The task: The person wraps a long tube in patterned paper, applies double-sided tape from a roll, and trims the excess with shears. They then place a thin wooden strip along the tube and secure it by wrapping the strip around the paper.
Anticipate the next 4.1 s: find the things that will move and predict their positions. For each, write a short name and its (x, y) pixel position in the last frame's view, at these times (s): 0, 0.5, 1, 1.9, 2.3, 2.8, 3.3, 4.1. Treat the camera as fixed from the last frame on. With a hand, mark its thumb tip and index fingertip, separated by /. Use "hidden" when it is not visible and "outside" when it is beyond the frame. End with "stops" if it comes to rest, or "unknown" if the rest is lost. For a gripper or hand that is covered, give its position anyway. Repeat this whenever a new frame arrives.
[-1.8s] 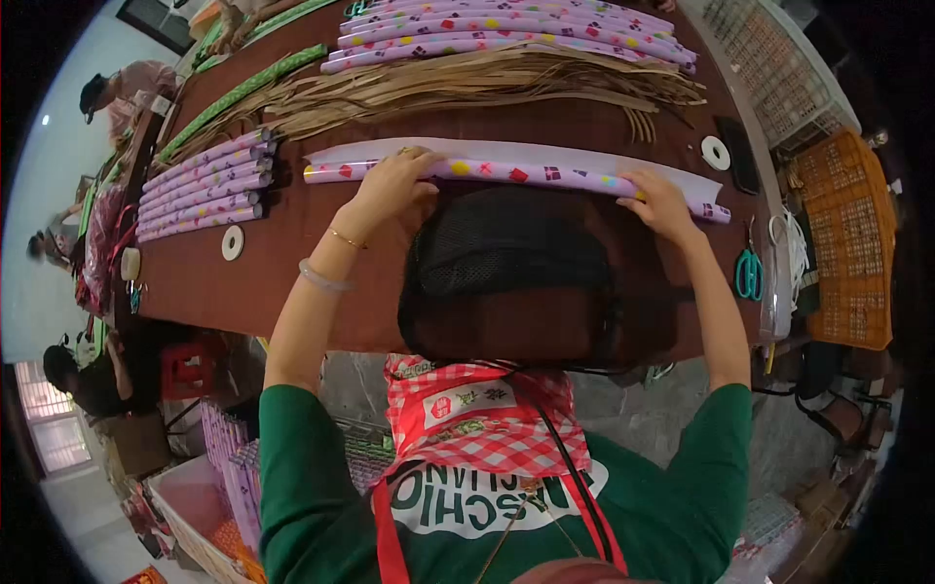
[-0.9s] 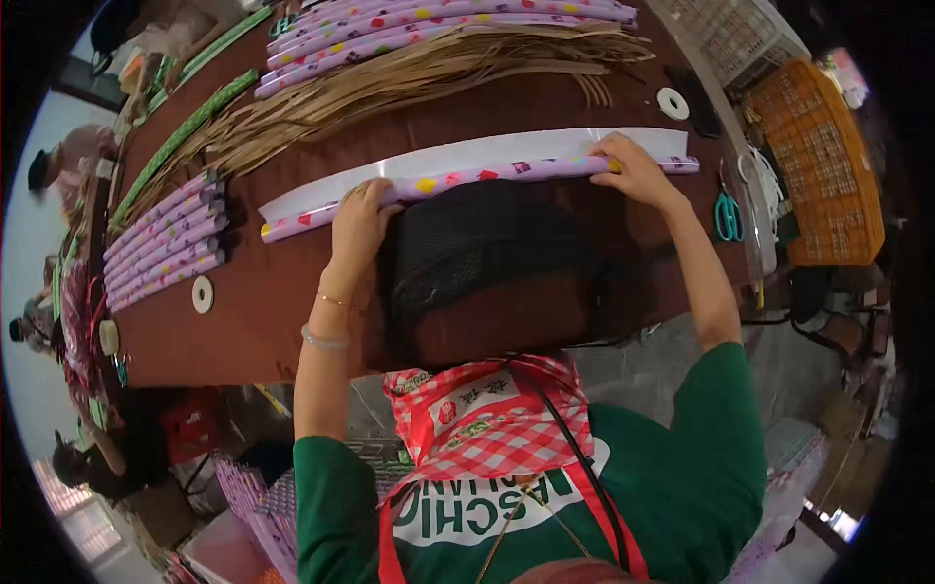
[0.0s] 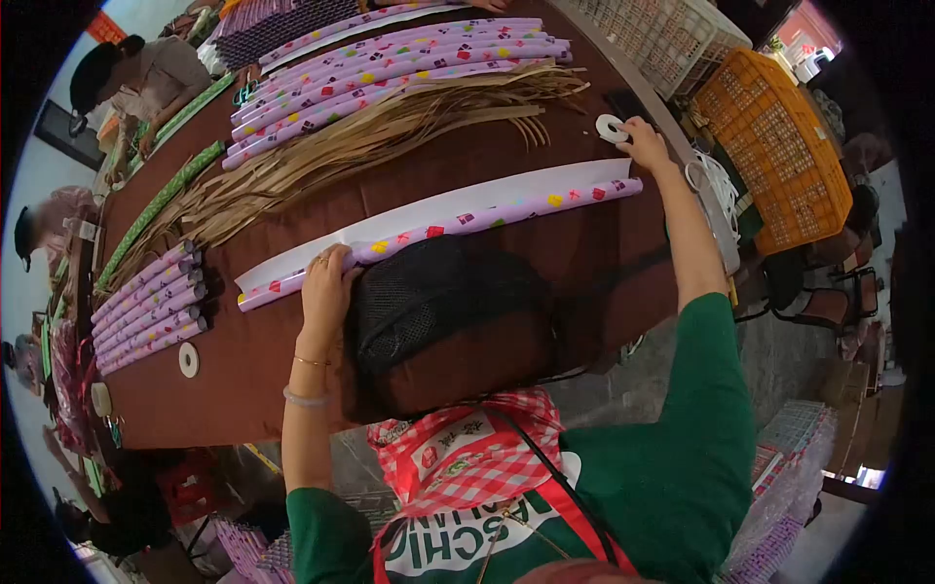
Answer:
long tube wrapped in purple patterned paper: (438, 226) (414, 234) (395, 239) (393, 237) (394, 236) (343, 272) (343, 272) (355, 253)
white double-sided tape roll: (612, 128) (604, 108) (531, 177) (496, 232) (457, 265) (403, 289) (398, 314) (310, 247)
left hand: (355, 269)/(344, 251) (361, 268)/(349, 251) (361, 269)/(350, 255) (356, 272)/(351, 247) (361, 275)/(353, 245) (358, 312)/(367, 303) (329, 329)/(327, 326) (243, 283)/(243, 287)
right hand: (621, 146)/(616, 129) (617, 112)/(604, 110) (539, 144)/(505, 158) (509, 191)/(485, 238) (464, 245)/(439, 265) (424, 311)/(414, 288) (363, 295)/(388, 310) (299, 235)/(325, 244)

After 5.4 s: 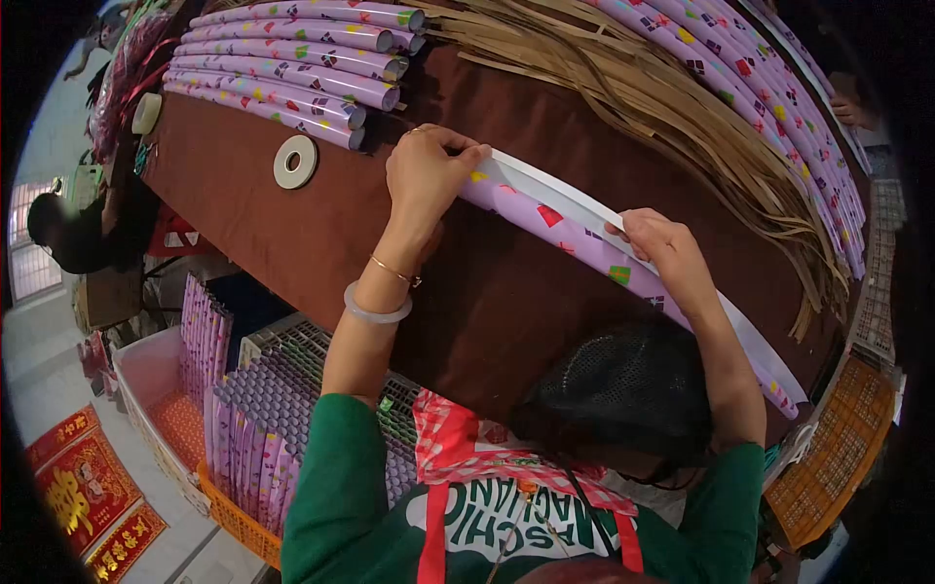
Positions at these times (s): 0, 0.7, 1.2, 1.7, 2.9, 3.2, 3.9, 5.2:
long tube wrapped in purple patterned paper: (643, 280) (645, 284) (642, 282) (645, 283) (630, 294) (628, 294) (628, 297) (643, 291)
white double-sided tape roll: (621, 234) (620, 232) (627, 237) (699, 282) (746, 326) (757, 333) (767, 346) (755, 337)
right hand: (630, 217)/(634, 256) (630, 215)/(637, 258) (638, 234)/(622, 242) (712, 275)/(695, 277) (735, 317)/(741, 316) (750, 323)/(751, 326) (763, 334)/(765, 341) (751, 326)/(761, 345)

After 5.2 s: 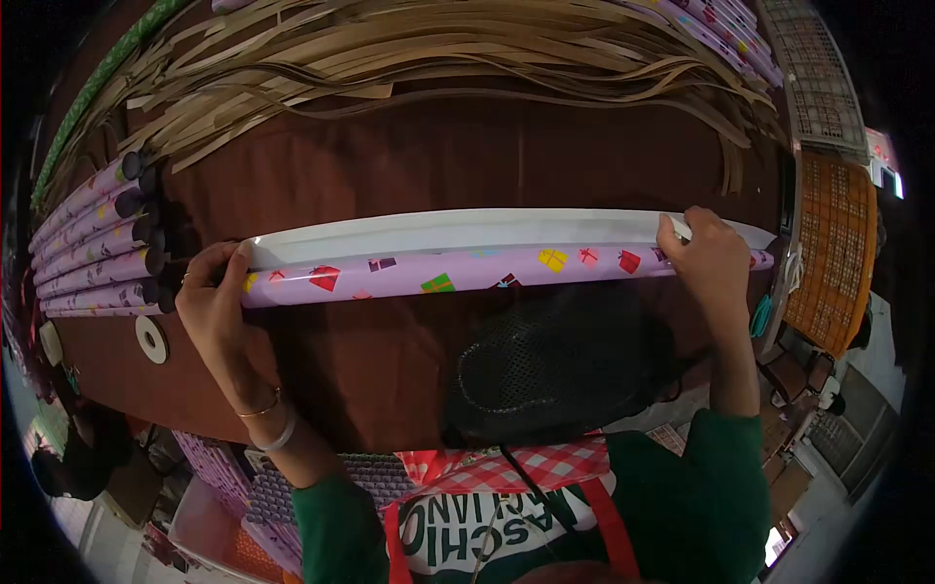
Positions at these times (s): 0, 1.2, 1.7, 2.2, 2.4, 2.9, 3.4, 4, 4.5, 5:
long tube wrapped in purple patterned paper: (497, 267) (534, 262) (563, 244) (561, 232) (562, 231) (565, 233) (560, 229) (565, 230) (561, 199) (563, 239)
left hand: (240, 246)/(236, 246) (242, 254)/(235, 251) (241, 241)/(207, 242) (251, 234)/(224, 231) (252, 231)/(226, 231) (251, 233)/(227, 235) (254, 231)/(225, 226) (256, 222)/(232, 215) (229, 255)/(224, 241) (308, 224)/(306, 195)
right hand: (667, 219)/(692, 233) (665, 216)/(672, 221) (651, 209)/(654, 208) (656, 212)/(660, 202) (657, 216)/(662, 206) (652, 209)/(660, 201) (655, 206)/(660, 201) (658, 207)/(667, 202) stops

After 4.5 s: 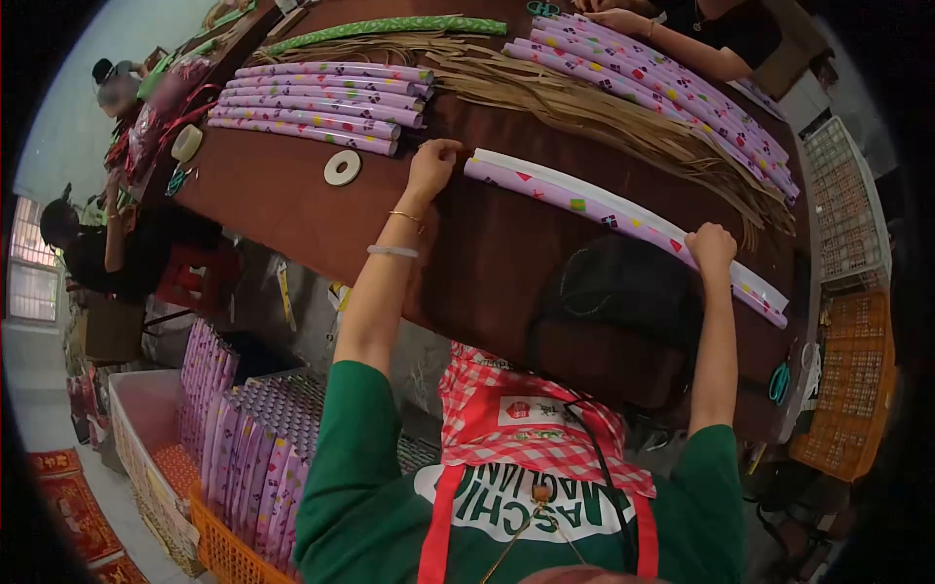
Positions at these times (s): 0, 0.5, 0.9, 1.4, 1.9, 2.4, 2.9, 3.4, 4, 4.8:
left hand: (458, 154)/(459, 148) (520, 160)/(527, 147) (530, 171)/(537, 156) (542, 175)/(547, 158) (538, 170)/(538, 148) (511, 166)/(500, 137) (482, 158)/(463, 136) (539, 154)/(538, 143) (572, 183)/(565, 166) (618, 203)/(616, 189)

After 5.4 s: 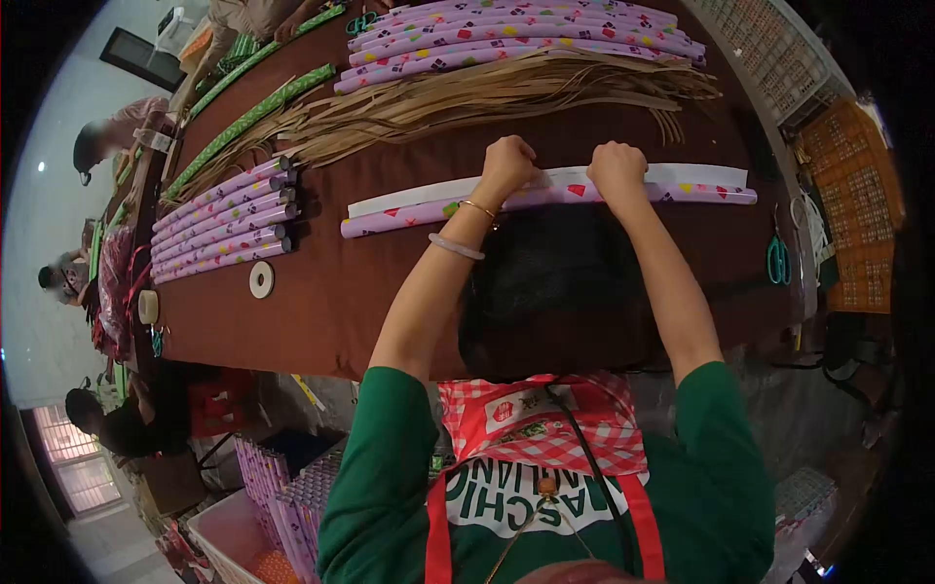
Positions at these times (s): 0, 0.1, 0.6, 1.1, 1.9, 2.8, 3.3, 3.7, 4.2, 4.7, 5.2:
long tube wrapped in purple patterned paper: (552, 191) (554, 191) (558, 192) (544, 190) (536, 193) (523, 199) (545, 196) (551, 192) (552, 191) (568, 187) (566, 196)
white double-sided tape roll: hidden hidden hidden hidden hidden (586, 173) (592, 179) (594, 178) (666, 168) (706, 167) (711, 169)
left hand: (538, 174)/(530, 162) (543, 174)/(535, 162) (562, 174)/(550, 161) (572, 158)/(566, 157) (466, 222)/(464, 195) (417, 232)/(416, 202) (531, 179)/(539, 169) (531, 187)/(546, 177) (531, 186)/(547, 174) (538, 178)/(552, 165) (528, 181)/(535, 179)
right hand: (603, 163)/(609, 161) (601, 165)/(607, 163) (601, 164)/(607, 163) (602, 161)/(608, 164) (602, 164)/(614, 162) (595, 184)/(596, 174) (610, 190)/(599, 171) (607, 187)/(601, 172) (657, 177)/(665, 174) (702, 160)/(703, 177) (703, 169)/(711, 174)

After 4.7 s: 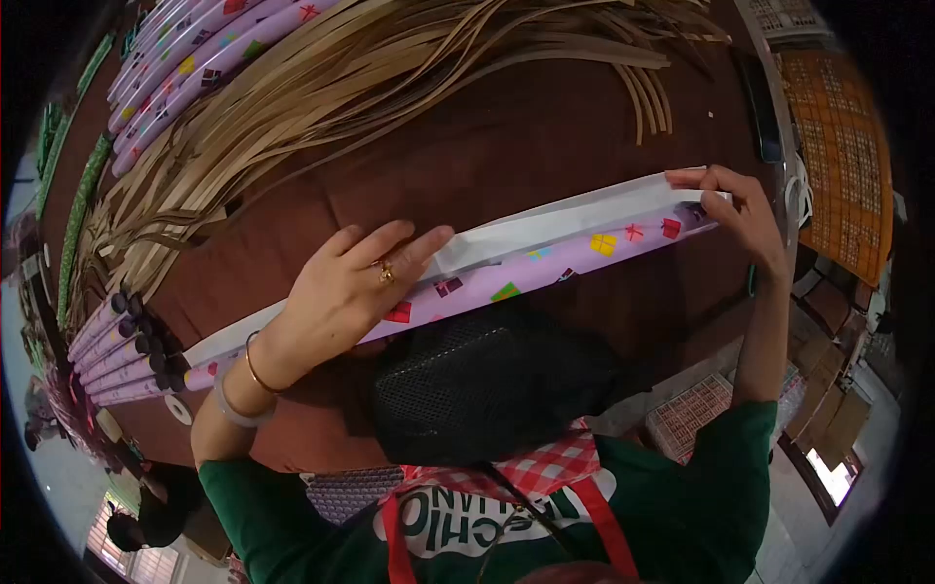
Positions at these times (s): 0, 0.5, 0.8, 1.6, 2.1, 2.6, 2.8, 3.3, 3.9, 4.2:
white double-sided tape roll: (704, 197) (708, 190) (698, 194) (680, 190) (663, 186) stops
left hand: (406, 279)/(427, 247) (392, 281)/(404, 265) (392, 282)/(403, 271) (398, 282)/(424, 258) (394, 285)/(418, 258) (442, 254)/(494, 219) (441, 252)/(499, 224) (444, 261)/(507, 224) (450, 259)/(499, 226) (426, 268)/(467, 233)
right hand: (701, 193)/(693, 203) (696, 193)/(706, 194) (688, 194)/(696, 182) (669, 185)/(691, 186) (664, 181)/(681, 180) stops

